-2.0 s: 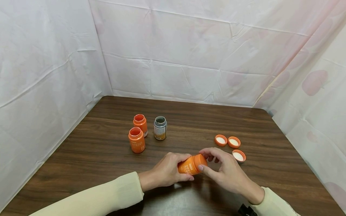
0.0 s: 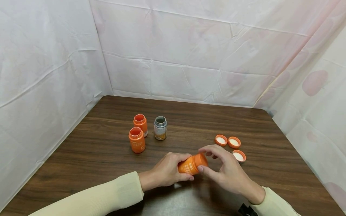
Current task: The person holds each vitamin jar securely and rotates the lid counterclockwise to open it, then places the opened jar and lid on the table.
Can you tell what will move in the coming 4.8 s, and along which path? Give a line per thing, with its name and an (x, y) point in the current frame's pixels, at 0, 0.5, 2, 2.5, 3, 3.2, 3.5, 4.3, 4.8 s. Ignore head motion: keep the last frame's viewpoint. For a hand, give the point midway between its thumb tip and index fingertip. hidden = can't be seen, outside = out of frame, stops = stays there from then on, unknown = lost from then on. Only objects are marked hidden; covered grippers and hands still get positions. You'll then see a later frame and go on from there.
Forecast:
orange jar lid: (201, 161) (201, 162) (202, 162) (201, 161) (202, 161) (202, 162) (204, 162) (209, 162) (210, 162)
right hand: (198, 161) (199, 160) (201, 165) (199, 161) (199, 164) (199, 165) (202, 166) (207, 165) (210, 164)

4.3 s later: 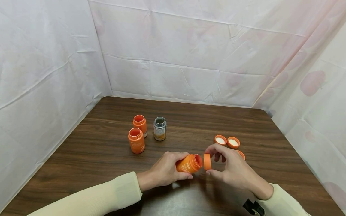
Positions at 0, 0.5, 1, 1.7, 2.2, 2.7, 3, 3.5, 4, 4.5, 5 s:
orange vitamin jar: (189, 164) (188, 164) (187, 162) (186, 161) (184, 159) (179, 154) (175, 151) (168, 147) (163, 142) (161, 142) (160, 141)
orange jar lid: (208, 162) (209, 162) (211, 161) (213, 160) (214, 163) (218, 162) (220, 160) (222, 156) (224, 151) stops
left hand: (193, 170) (192, 170) (191, 169) (190, 166) (188, 163) (182, 158) (178, 155) (170, 149) (165, 145) (163, 143) (161, 142)
right hand: (206, 165) (209, 164) (210, 163) (212, 163) (215, 166) (220, 166) (221, 164) (224, 160) (226, 154) stops

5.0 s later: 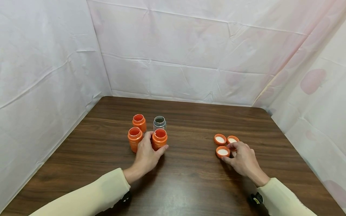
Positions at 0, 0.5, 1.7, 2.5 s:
left hand: (160, 141) (160, 142) (161, 139) (161, 134)

